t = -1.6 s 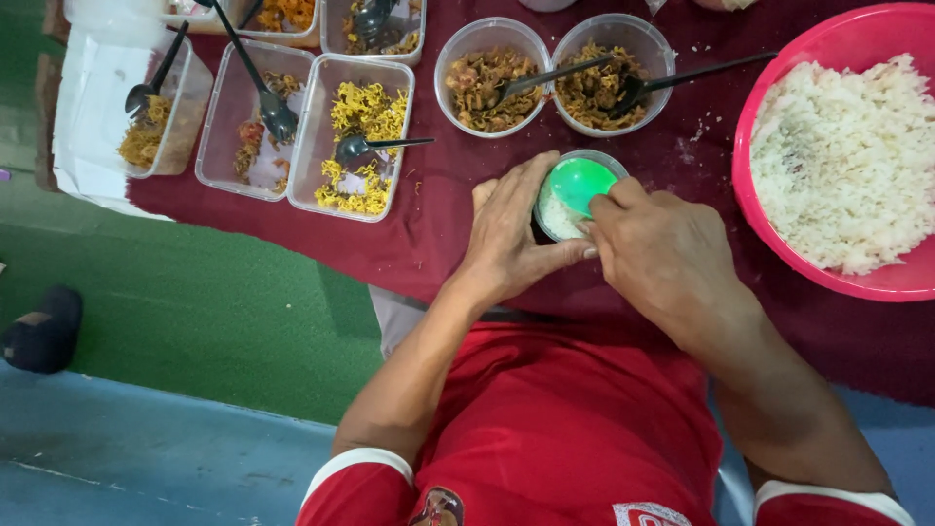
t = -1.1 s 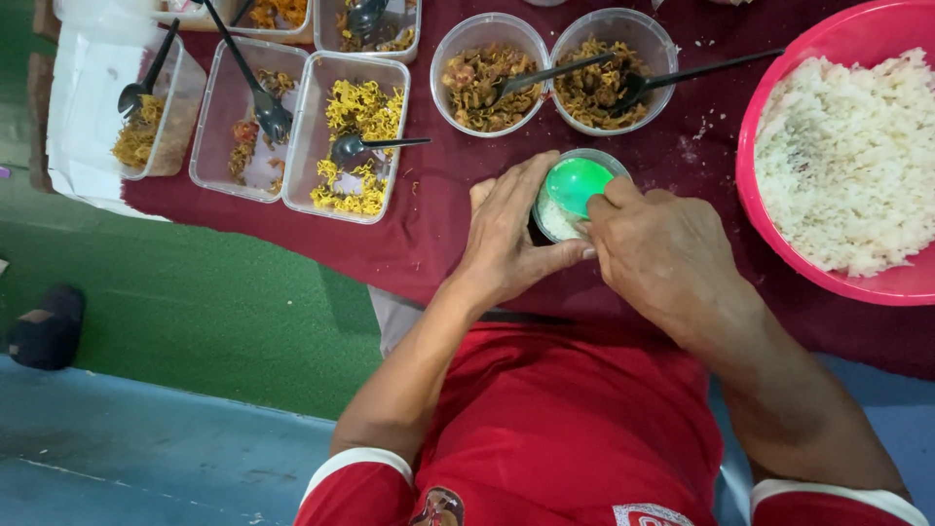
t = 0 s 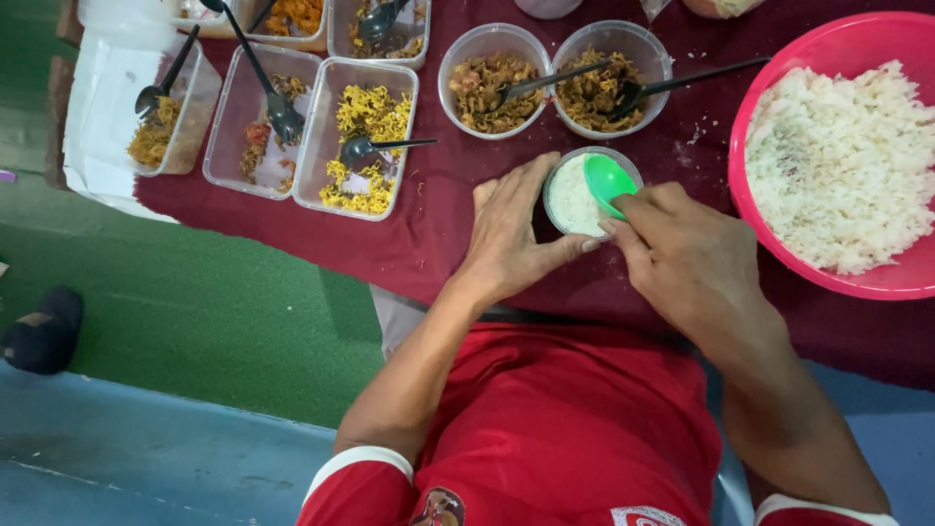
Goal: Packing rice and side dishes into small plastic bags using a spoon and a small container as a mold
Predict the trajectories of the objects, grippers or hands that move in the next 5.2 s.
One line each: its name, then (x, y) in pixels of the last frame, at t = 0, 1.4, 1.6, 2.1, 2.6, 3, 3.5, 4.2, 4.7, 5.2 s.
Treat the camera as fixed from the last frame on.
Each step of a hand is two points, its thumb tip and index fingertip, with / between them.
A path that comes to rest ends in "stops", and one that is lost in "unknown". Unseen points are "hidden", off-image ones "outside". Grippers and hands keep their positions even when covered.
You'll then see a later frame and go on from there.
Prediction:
green plastic rice spoon: (612, 187) (602, 178) (602, 189) (620, 186) (598, 180) (595, 179) (597, 180) (586, 218) (597, 190) (583, 188)
right hand: (608, 221)/(612, 203) (605, 205)/(610, 202) (597, 219)/(598, 206) (613, 223)/(617, 202) (599, 217)/(607, 206) (602, 206)/(614, 215) (601, 219)/(614, 215) (588, 239)/(579, 232) (600, 227)/(602, 215) (591, 221)/(601, 228)

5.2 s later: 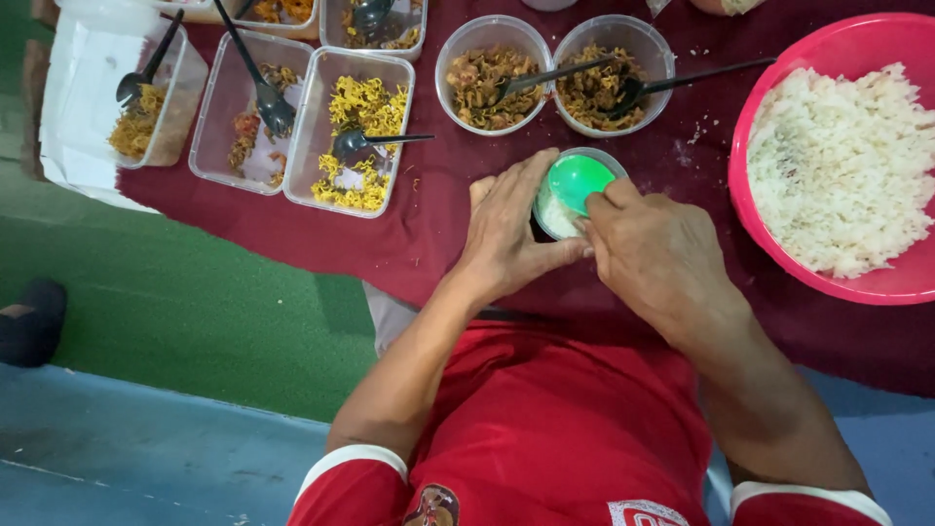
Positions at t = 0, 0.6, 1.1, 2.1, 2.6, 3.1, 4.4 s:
green plastic rice spoon: (584, 187) (584, 186) (593, 210) (592, 188) (604, 180) (609, 204) (596, 180)
right hand: (592, 221)/(602, 228) (595, 220)/(596, 217) (591, 242)/(590, 225) (602, 221)/(615, 222) (600, 218)/(600, 198) (601, 237)/(603, 220) (606, 212)/(612, 220)

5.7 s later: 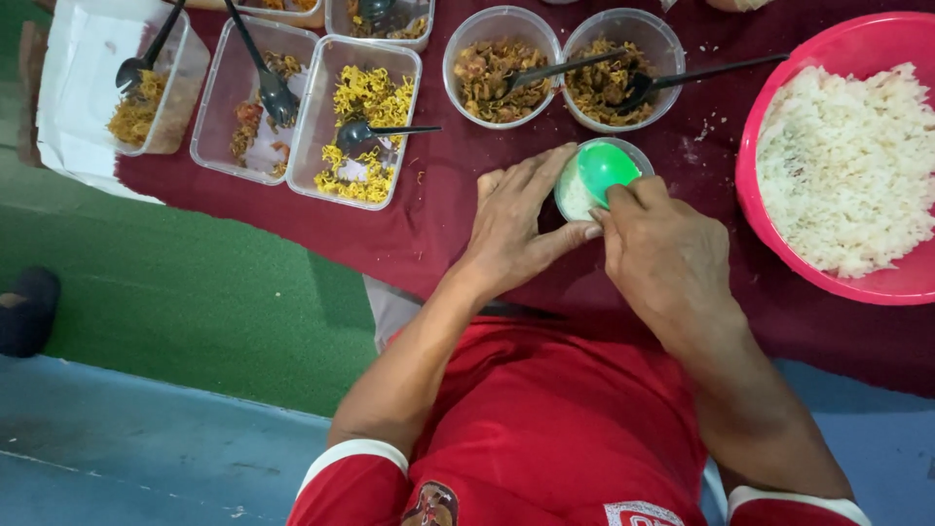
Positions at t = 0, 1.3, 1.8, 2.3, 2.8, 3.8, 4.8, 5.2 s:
green plastic rice spoon: (611, 175) (598, 213) (619, 180) (606, 179) (602, 180) (631, 191) (609, 182) (615, 179)
left hand: (602, 237)/(575, 144) (603, 260)/(570, 146) (603, 242)/(571, 145) (601, 241)/(573, 149) (602, 241)/(576, 149) (606, 261)/(572, 148) (604, 240)/(583, 150) (603, 239)/(577, 149)
right hand: (603, 216)/(611, 203) (589, 246)/(588, 229) (613, 217)/(616, 196) (607, 219)/(615, 213) (619, 203)/(629, 223) (620, 225)/(626, 208) (612, 217)/(618, 210) (613, 213)/(615, 197)

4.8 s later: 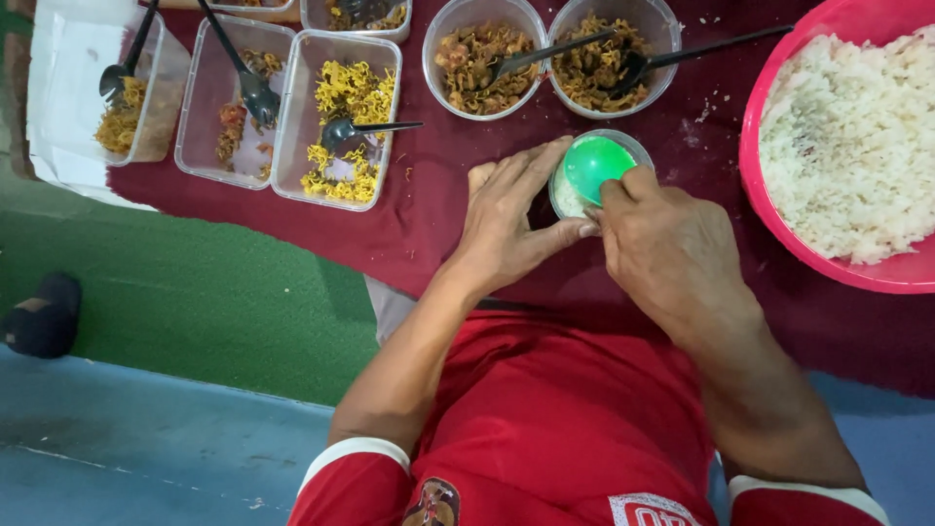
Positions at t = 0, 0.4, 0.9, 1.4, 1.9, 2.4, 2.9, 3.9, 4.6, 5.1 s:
green plastic rice spoon: (602, 172) (607, 170) (611, 196) (611, 172) (604, 176) (601, 176) (591, 209) (600, 178) (607, 183) (625, 185)
left hand: (597, 234)/(571, 140) (595, 233)/(565, 139) (598, 253)/(565, 146) (600, 249)/(566, 139) (598, 246)/(568, 143) (595, 244)/(569, 141) (601, 262)/(564, 140) (597, 249)/(567, 145) (600, 256)/(574, 143) (599, 258)/(569, 144)
right hand: (606, 209)/(613, 202) (605, 205)/(608, 189) (601, 232)/(605, 218) (610, 210)/(615, 199) (605, 213)/(616, 210) (615, 207)/(622, 215) (584, 243)/(584, 232) (601, 219)/(608, 205) (597, 218)/(604, 201) (618, 221)/(623, 205)

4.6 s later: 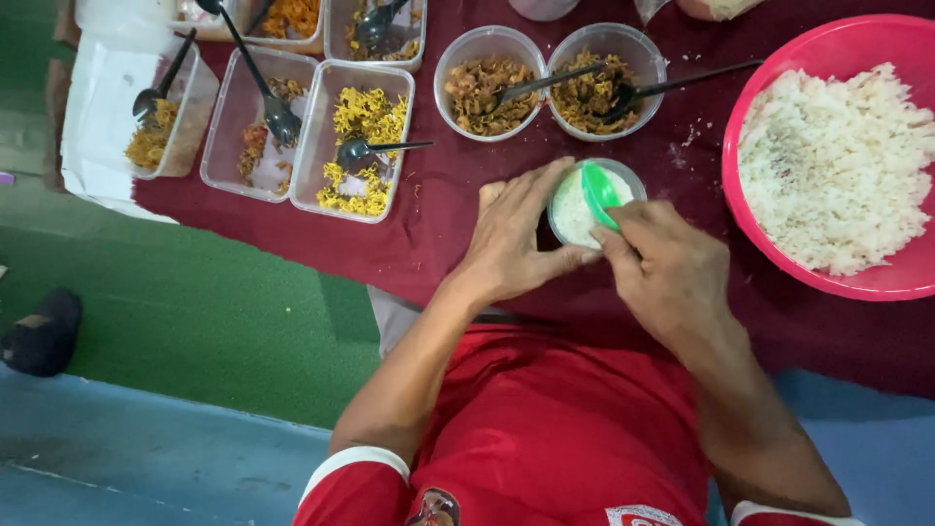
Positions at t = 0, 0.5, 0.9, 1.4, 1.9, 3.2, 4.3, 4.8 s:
green plastic rice spoon: (602, 197) (619, 198) (602, 199) (598, 201) (607, 198) (605, 197) (595, 222) (603, 200)
right hand: (593, 229)/(599, 213) (613, 231)/(617, 217) (600, 233)/(608, 220) (609, 232)/(622, 239) (614, 227)/(609, 210) (609, 233)/(614, 225) (594, 252)/(590, 244) (599, 235)/(605, 219)

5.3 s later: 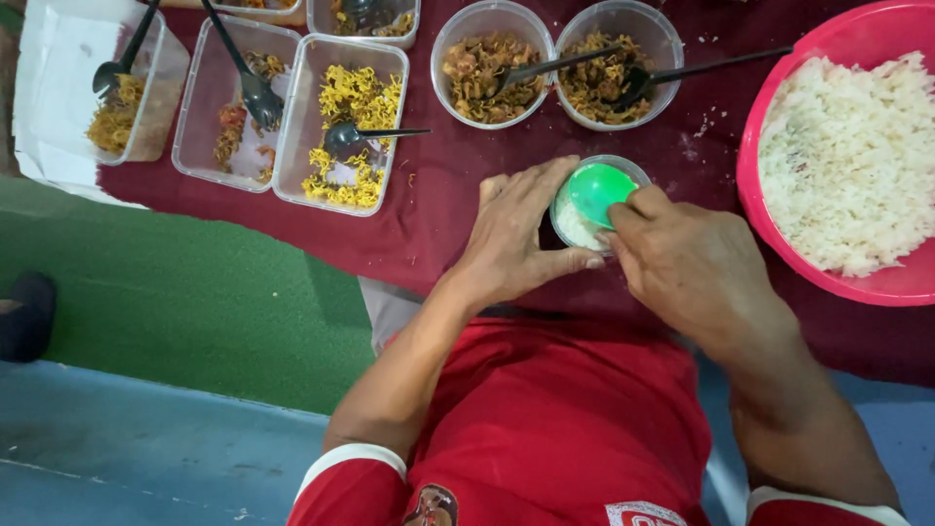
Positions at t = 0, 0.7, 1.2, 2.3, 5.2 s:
green plastic rice spoon: (605, 197) (607, 200) (852, 171) (853, 212) (887, 183)
small round cup of rice: (600, 205) (607, 206) (610, 207) (666, 208) (734, 197)
left hand: (600, 262)/(576, 162) (599, 264)/(580, 163) (606, 264)/(577, 161) (661, 267)/(627, 162) (549, 183)/(553, 161)
right hand: (609, 240)/(626, 234) (609, 247)/(620, 236) (830, 207)/(850, 198) (822, 275)/(864, 291) outside

